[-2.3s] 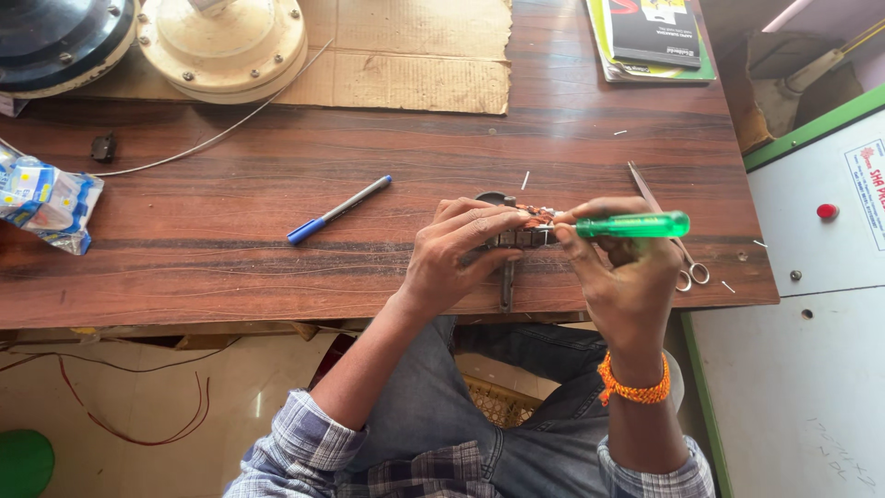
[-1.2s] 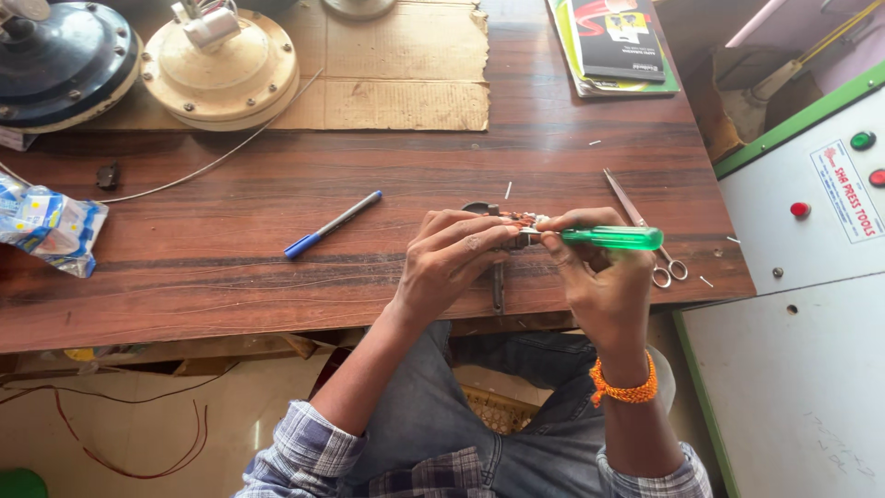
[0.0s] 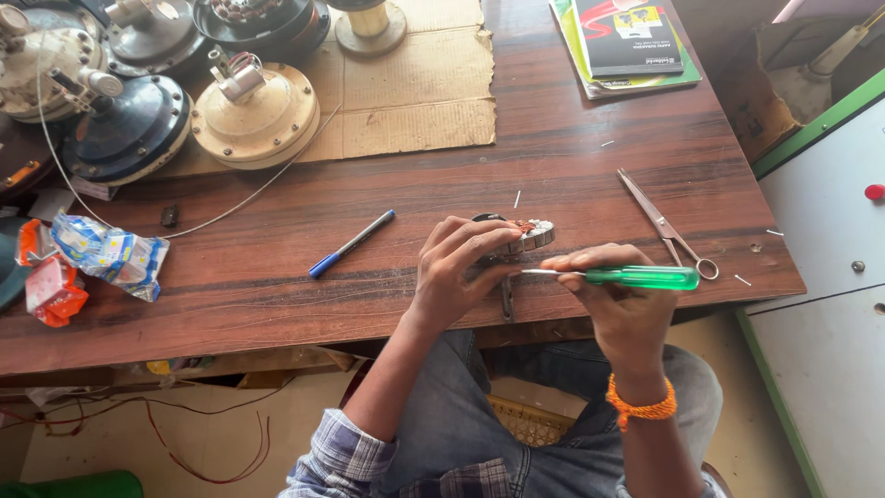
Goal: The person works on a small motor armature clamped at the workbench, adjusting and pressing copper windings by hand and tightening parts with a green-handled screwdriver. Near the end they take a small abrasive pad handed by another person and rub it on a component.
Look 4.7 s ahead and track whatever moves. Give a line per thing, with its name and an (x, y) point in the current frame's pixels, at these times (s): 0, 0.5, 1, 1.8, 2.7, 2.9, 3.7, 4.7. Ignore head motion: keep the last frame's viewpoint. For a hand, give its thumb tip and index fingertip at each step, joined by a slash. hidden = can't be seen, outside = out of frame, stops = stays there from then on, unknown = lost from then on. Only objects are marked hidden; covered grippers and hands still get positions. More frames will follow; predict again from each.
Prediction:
green-handled screwdriver: (611, 275) (573, 281) (590, 279) (595, 242) (600, 205) stops
motor armature with copper windings: (514, 237) (518, 240) (521, 240) (515, 242) (501, 240) (496, 237) (509, 236) (487, 232)
left hand: (516, 269)/(514, 229) (522, 264)/(522, 230) (520, 263)/(525, 229) (530, 262)/(517, 233) (489, 262)/(469, 184) (481, 257)/(466, 179) (493, 265)/(516, 259) (505, 257)/(498, 259)
right hand: (567, 274)/(583, 260) (534, 270)/(545, 259) (556, 265)/(559, 261) (603, 258)/(615, 256) (517, 272)/(520, 262) (484, 270)/(496, 264) (542, 295)/(537, 296) (492, 197)/(496, 193)

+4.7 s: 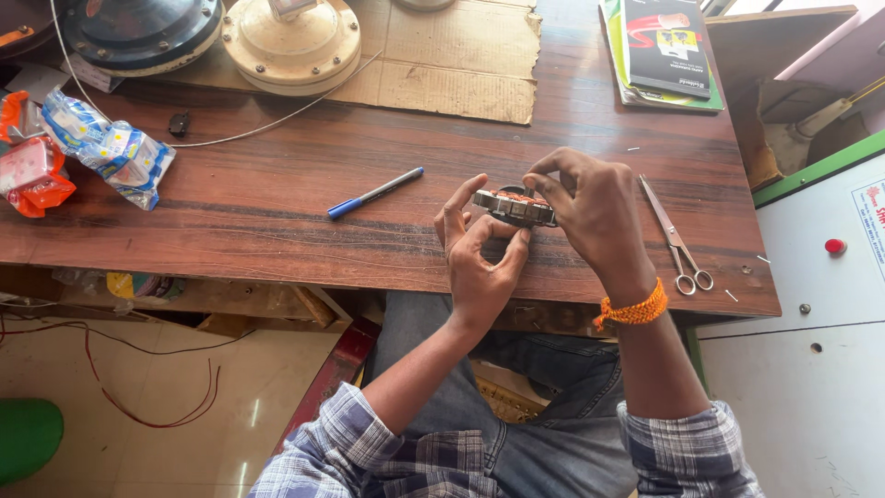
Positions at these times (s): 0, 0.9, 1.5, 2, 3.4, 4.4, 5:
motor armature with copper windings: (516, 208) (529, 217) (536, 215) (525, 208) (536, 217) (522, 206) (534, 213)
left hand: (526, 236)/(519, 236) (530, 239)/(561, 193) (526, 235)/(563, 210) (520, 239)/(509, 241) (522, 235)/(555, 205) (523, 225)/(519, 238) (525, 232)/(547, 151)
right hand: (531, 173)/(534, 170) (575, 220)/(569, 219) (532, 261)/(533, 256) (565, 250)/(571, 246) (523, 256)/(527, 247) (541, 180)/(542, 176) (589, 205)/(587, 202)

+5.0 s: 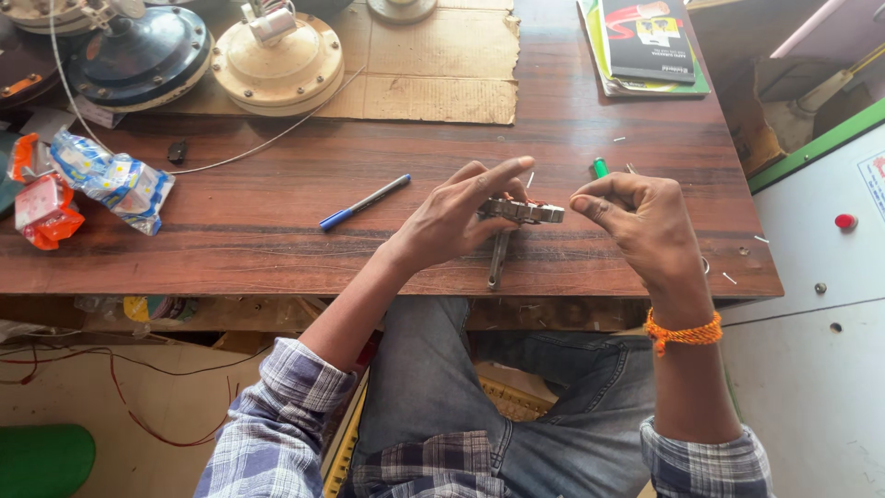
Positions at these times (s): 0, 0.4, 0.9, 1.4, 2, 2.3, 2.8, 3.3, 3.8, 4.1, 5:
motor armature with copper windings: (519, 210) (519, 214) (520, 210) (504, 205) (520, 212) (515, 213) (521, 213) (522, 210) (500, 204) (502, 205) (518, 212)
left hand: (513, 230)/(525, 148) (517, 236)/(534, 167) (512, 247)/(519, 237) (506, 222)/(504, 235) (521, 233)/(536, 161) (516, 234)/(530, 145) (510, 230)/(543, 193) (511, 237)/(538, 221) (506, 233)/(500, 238) (508, 223)/(503, 234) (514, 233)/(526, 149)
right hand: (574, 199)/(573, 195) (536, 246)/(535, 240) (528, 274)/(527, 266) (526, 174)/(532, 171) (561, 178)/(564, 177) (554, 215)/(554, 214) (522, 245)/(525, 243) (519, 268)/(517, 260) (531, 218)/(535, 213) (521, 170)/(520, 166) (591, 173)/(594, 179)

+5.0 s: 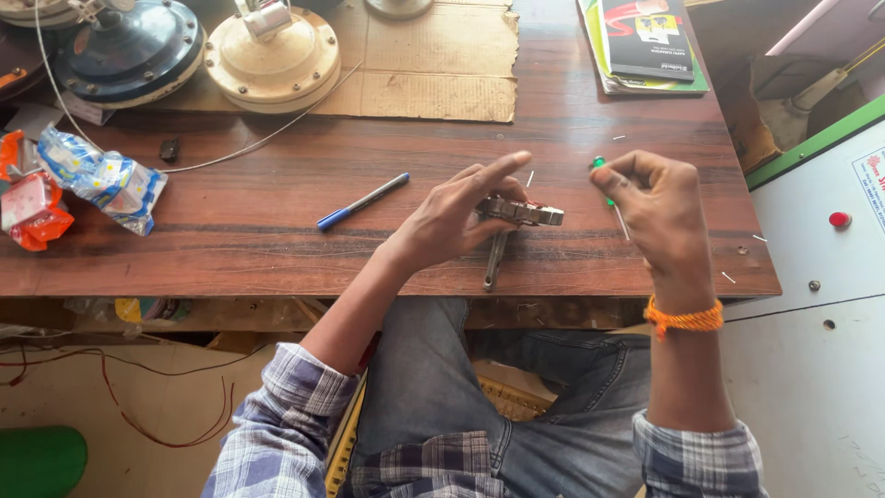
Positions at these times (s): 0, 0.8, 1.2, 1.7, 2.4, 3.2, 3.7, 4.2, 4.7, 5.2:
motor armature with copper windings: (519, 212) (511, 211) (517, 210) (504, 204) (521, 213) (519, 212) (510, 204) (503, 203) (519, 210) (513, 211)
left hand: (514, 233)/(527, 147) (505, 234)/(520, 158) (502, 248)/(515, 239) (505, 227)/(501, 237) (519, 235)/(537, 150) (504, 232)/(542, 197) (512, 233)/(501, 230) (507, 218)/(506, 227) (515, 231)/(532, 149) (516, 229)/(546, 182)
right hand: (591, 172)/(594, 177) (494, 276)/(499, 272) (505, 322)/(505, 312) (520, 168)/(527, 168) (585, 166)/(587, 166) (504, 268)/(504, 260) (533, 239)/(535, 236) (518, 170)/(522, 168) (563, 186)/(565, 189) (536, 221)/(536, 217)

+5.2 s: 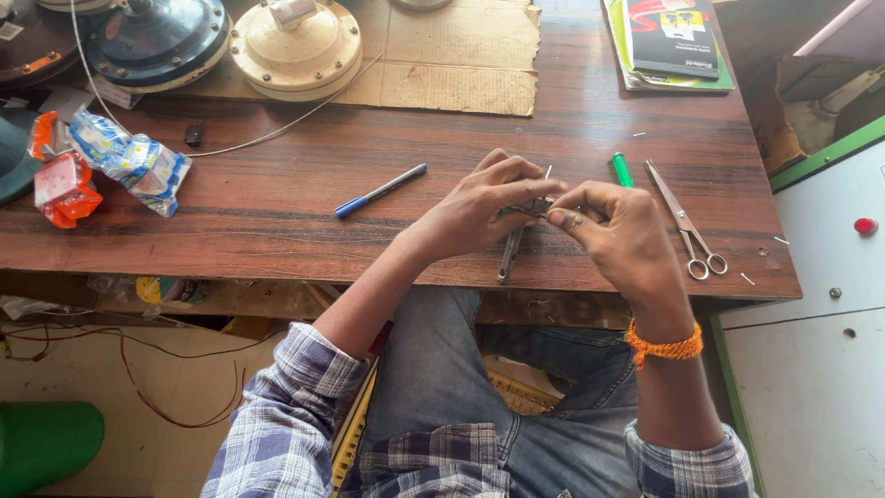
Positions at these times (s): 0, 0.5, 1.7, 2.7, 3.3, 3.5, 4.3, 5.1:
left hand: (532, 223)/(566, 176) (528, 236)/(552, 210) (535, 227)/(555, 147) (524, 224)/(564, 160) (496, 231)/(540, 220) (481, 230)/(526, 228) (480, 226)/(505, 222) (497, 232)/(514, 223)
right hand: (554, 215)/(553, 212) (519, 259)/(514, 246) (579, 175)/(583, 173) (531, 241)/(530, 230) (524, 251)/(523, 244) (514, 257)/(512, 246) (500, 267)/(497, 243) (518, 266)/(511, 250)

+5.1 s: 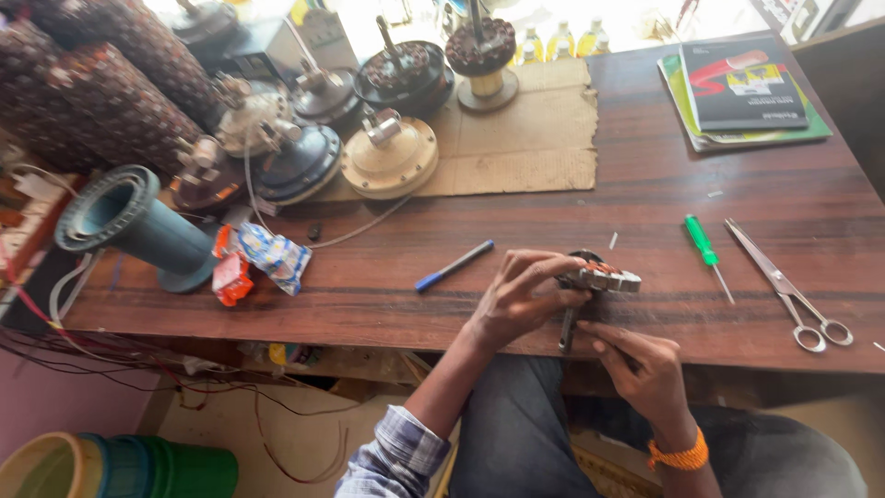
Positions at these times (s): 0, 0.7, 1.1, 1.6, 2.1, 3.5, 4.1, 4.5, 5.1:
left hand: (569, 304)/(583, 295) (591, 298)/(582, 294) (601, 294)/(590, 293) (605, 287)/(594, 290) (610, 294)/(621, 238) (603, 301)/(605, 296) (600, 287)/(597, 300) (602, 296)/(600, 253) (609, 292)/(623, 232)
right hand: (596, 337)/(587, 320) (631, 292)/(639, 290) (635, 297)/(640, 290) (610, 232)/(614, 226) (646, 237)/(652, 233) (631, 345)/(630, 337) (603, 238)/(611, 235) (642, 229)/(649, 223) (635, 297)/(640, 294)

